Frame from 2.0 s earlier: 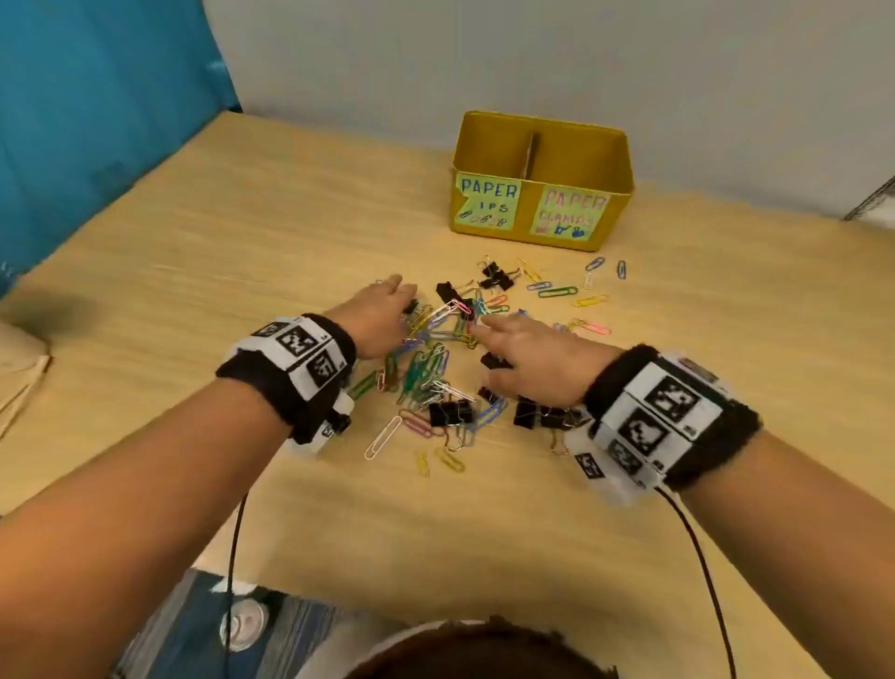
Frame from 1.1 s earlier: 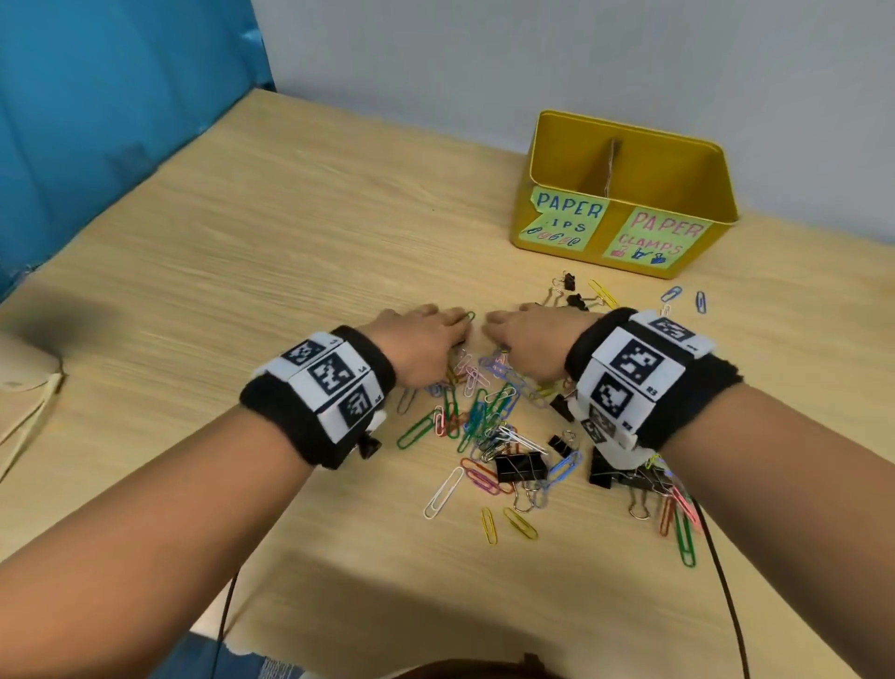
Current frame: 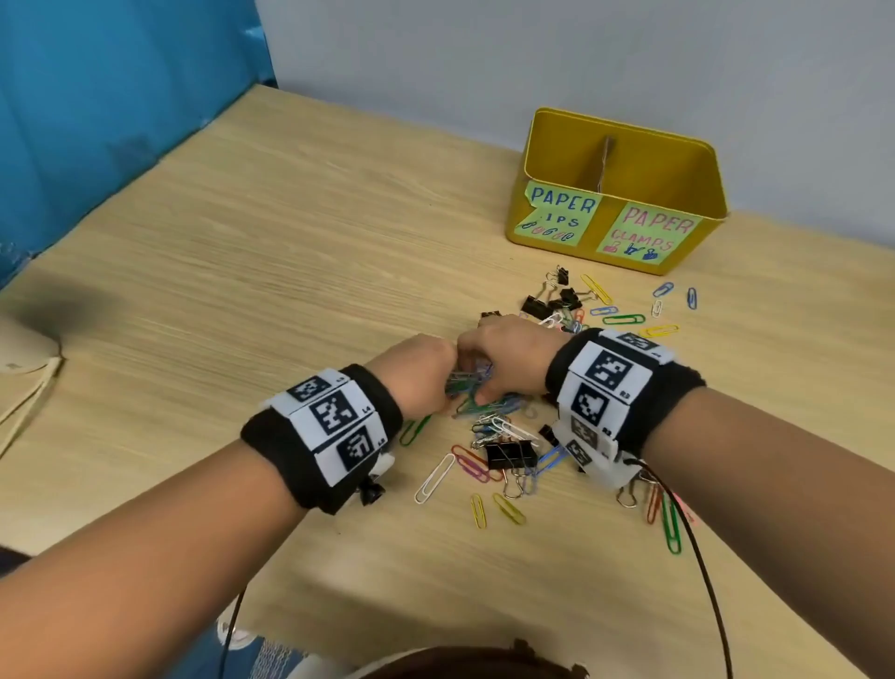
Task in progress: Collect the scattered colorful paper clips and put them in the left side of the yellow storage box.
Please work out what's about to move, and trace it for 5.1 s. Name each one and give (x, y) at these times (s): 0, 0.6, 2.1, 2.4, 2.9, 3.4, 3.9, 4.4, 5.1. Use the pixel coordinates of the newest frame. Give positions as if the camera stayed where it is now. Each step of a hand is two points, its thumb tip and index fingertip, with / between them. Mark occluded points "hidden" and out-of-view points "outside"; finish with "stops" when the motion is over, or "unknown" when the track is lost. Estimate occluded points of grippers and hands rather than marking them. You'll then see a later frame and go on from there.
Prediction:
bunch of colorful paper clips: (467, 384) (564, 180) hidden hidden hidden hidden hidden hidden hidden
large black binder clip: hidden (586, 389) (586, 389) (586, 389) (586, 389) (586, 389) (586, 389) (586, 389) (592, 465)
medium black binder clip: (510, 454) (510, 454) (510, 454) (510, 454) (510, 454) (510, 454) (510, 454) (510, 454) (528, 500)
left hand: (455, 400)/(451, 369) (542, 205)/(547, 193) (486, 326)/(497, 268) (482, 310)/(484, 288) (470, 274)/(495, 243) (508, 353)/(535, 299) (518, 323)/(558, 282) (542, 402)/(558, 387) (515, 506)/(531, 479)
right hand: (477, 398)/(466, 364) (608, 157)/(617, 137) (606, 277)/(560, 270) (572, 281)/(531, 279) (559, 339)/(555, 323) (596, 323)/(578, 331) (633, 305)/(598, 285) (633, 383)/(577, 381) (591, 487)/(555, 462)

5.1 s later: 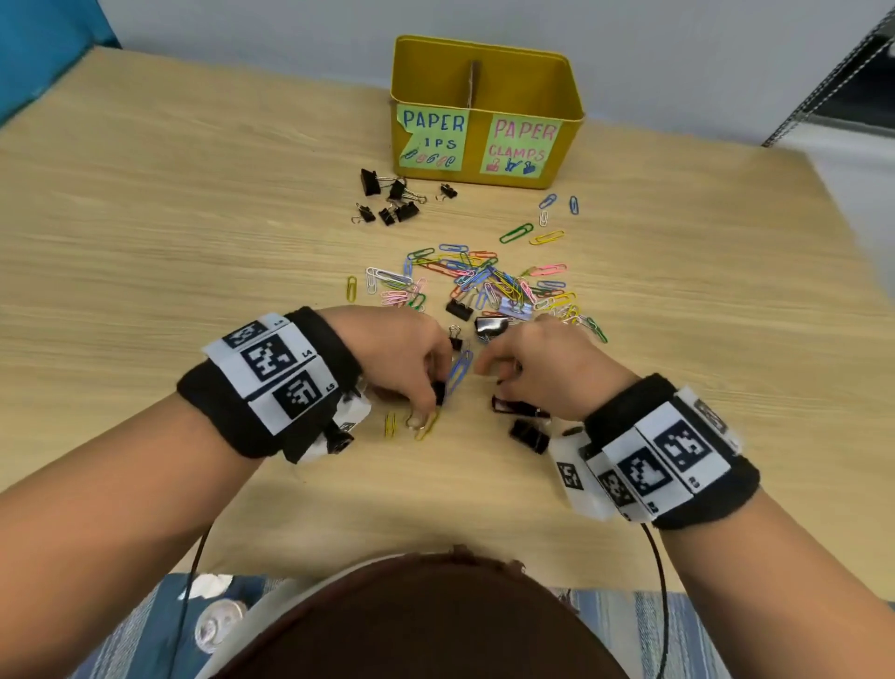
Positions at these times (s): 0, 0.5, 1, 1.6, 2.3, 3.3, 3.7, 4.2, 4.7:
bunch of colorful paper clips: hidden hidden hidden hidden hidden hidden (403, 312) (395, 315) (399, 282)
large black binder clip: (499, 360) (509, 414) (494, 422) stops
medium black binder clip: (436, 392) (484, 470) stops
left hand: (430, 405)/(445, 382) (464, 417)/(493, 424) (460, 386)/(469, 334) (444, 358)/(430, 316) (434, 366)/(449, 366) (447, 335)/(409, 322) (362, 447)/(336, 428) (398, 425)/(345, 385) (405, 327)/(371, 292)
right hand: (496, 375)/(464, 363) (534, 393)/(530, 378) (546, 350)/(517, 341) (511, 343)/(462, 336) (533, 314)/(496, 324) (490, 294)/(470, 308) (478, 304)/(453, 324) (434, 365)/(437, 349) (407, 311)/(439, 281)

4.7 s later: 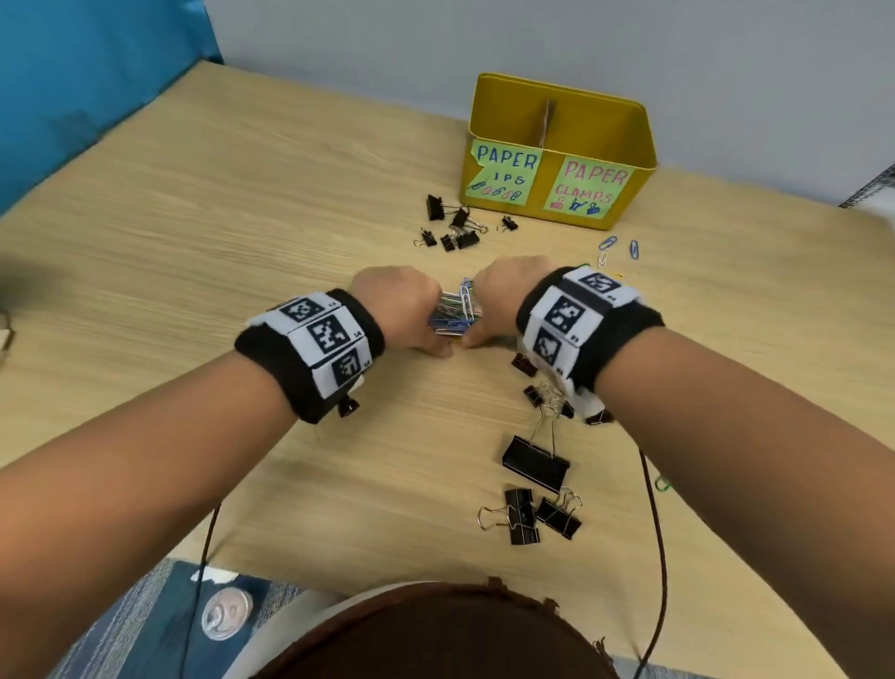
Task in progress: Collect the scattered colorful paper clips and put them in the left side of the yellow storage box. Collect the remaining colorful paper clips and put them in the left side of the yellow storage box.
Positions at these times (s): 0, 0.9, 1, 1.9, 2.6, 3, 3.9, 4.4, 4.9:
bunch of colorful paper clips: (454, 309) (489, 245) (501, 212) hidden hidden hidden hidden hidden hidden
left hand: (455, 354)/(425, 315) (454, 263)/(465, 258) (467, 227)/(476, 219) (490, 247)/(509, 222) (493, 314)/(523, 284) (503, 365)/(538, 369) (481, 390)/(503, 417) (505, 408)/(518, 417) (518, 398)/(534, 423)
right hand: (459, 339)/(493, 312) (513, 259)/(503, 237) (526, 220)/(519, 201) (546, 221)/(527, 221) (596, 293)/(561, 276) (607, 312)/(575, 323) (590, 357)/(554, 361) (587, 408)/(557, 424) (657, 397)/(620, 386)

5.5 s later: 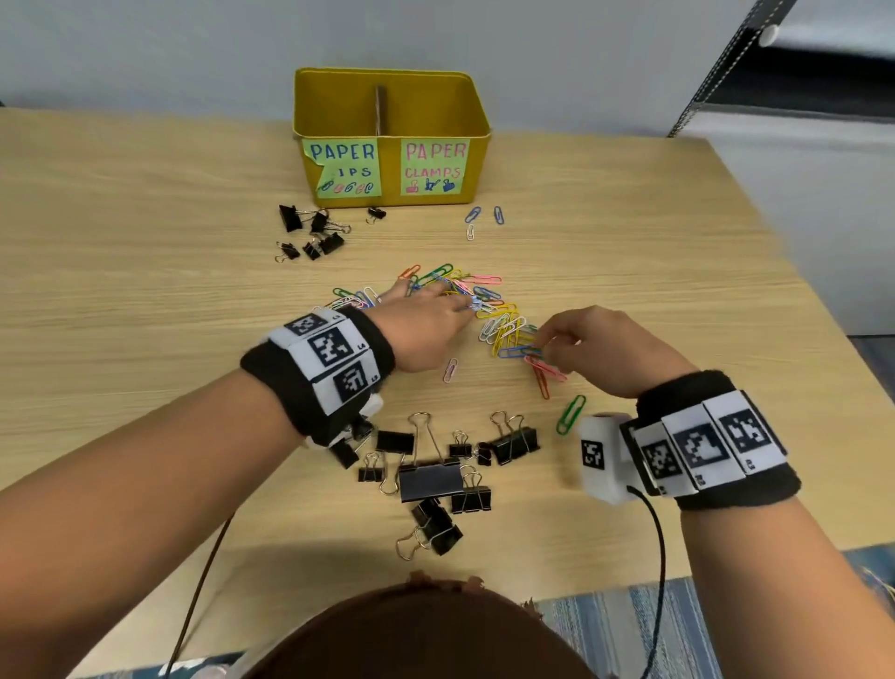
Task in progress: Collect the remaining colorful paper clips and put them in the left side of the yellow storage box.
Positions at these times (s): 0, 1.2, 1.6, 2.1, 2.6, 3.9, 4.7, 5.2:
bunch of colorful paper clips: (468, 300) (437, 317) (437, 317) (443, 311) (424, 306) (429, 311) (420, 305) (424, 296)
left hand: (436, 338)/(475, 306) (338, 366)/(347, 321) (326, 336)/(342, 298) (412, 347)/(411, 287) (395, 267)/(405, 250) (409, 280)/(429, 258) (407, 329)/(404, 291) (421, 314)/(426, 284)
right hand: (549, 349)/(531, 344) (562, 412)/(557, 396) (546, 386)/(530, 364) (462, 342)/(456, 281) (461, 269)/(461, 263) (457, 265)/(433, 270) (422, 331)/(416, 281) (428, 301)/(423, 293)

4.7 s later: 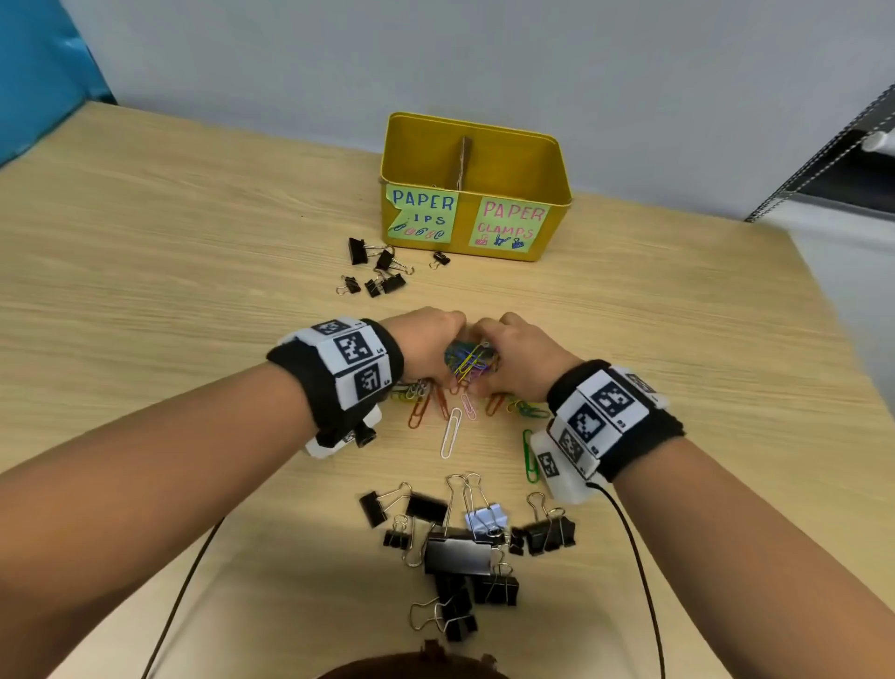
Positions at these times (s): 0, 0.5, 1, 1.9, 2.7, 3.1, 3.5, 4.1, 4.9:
bunch of colorful paper clips: (470, 360) (476, 352) (466, 276) hidden hidden hidden hidden hidden hidden
bunch of colorful paper clips: hidden hidden (461, 387) (461, 387) (468, 394) (473, 397) (453, 372) (433, 139) hidden
left hand: (454, 385)/(457, 343) (471, 372)/(479, 339) (443, 280)/(450, 272) (425, 179)/(422, 147) (427, 411)/(452, 371) (461, 441)/(448, 359) (428, 372)/(437, 361) (425, 157)/(423, 133) (432, 329)/(442, 329)
right hand: (469, 389)/(470, 335) (479, 358)/(475, 348) (485, 273)/(482, 272) (492, 162)/(482, 147) (481, 427)/(477, 364) (486, 443)/(485, 367) (465, 378)/(459, 358) (442, 144)/(456, 129) (455, 345)/(435, 350)

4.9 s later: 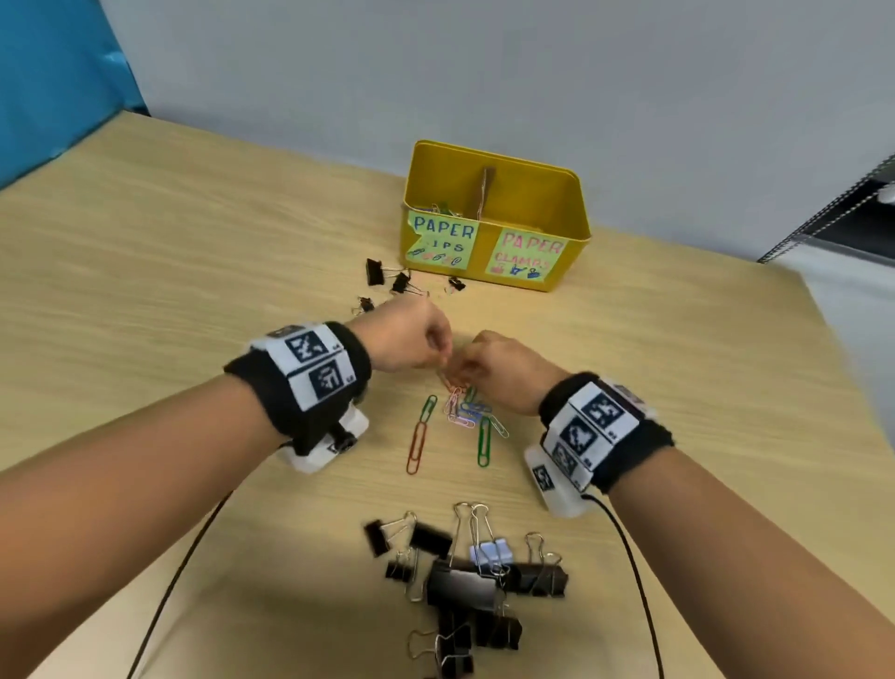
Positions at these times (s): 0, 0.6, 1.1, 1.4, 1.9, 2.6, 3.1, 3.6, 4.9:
small bunch of paper clips: (464, 412) (459, 427) (447, 419) (449, 427) (444, 419) (415, 338) (441, 204) hidden hidden
pink and blue paper clips: hidden hidden hidden hidden hidden hidden (463, 425) (463, 425) (469, 155)
left hand: (445, 356)/(455, 356) (429, 458)/(457, 405) (416, 420)/(445, 383) (423, 435)/(465, 402) (425, 417)/(427, 411) (400, 345)/(407, 337) (433, 213)/(434, 201) (435, 170)/(435, 163) (447, 165)/(450, 163)
right hand: (468, 373)/(447, 376) (462, 454)/(457, 404) (458, 447)/(453, 389) (453, 467)/(485, 443) (463, 436)/(462, 422) (442, 428)/(441, 415) (463, 269)/(457, 262) (472, 182)/(457, 181) (471, 159)/(462, 150)

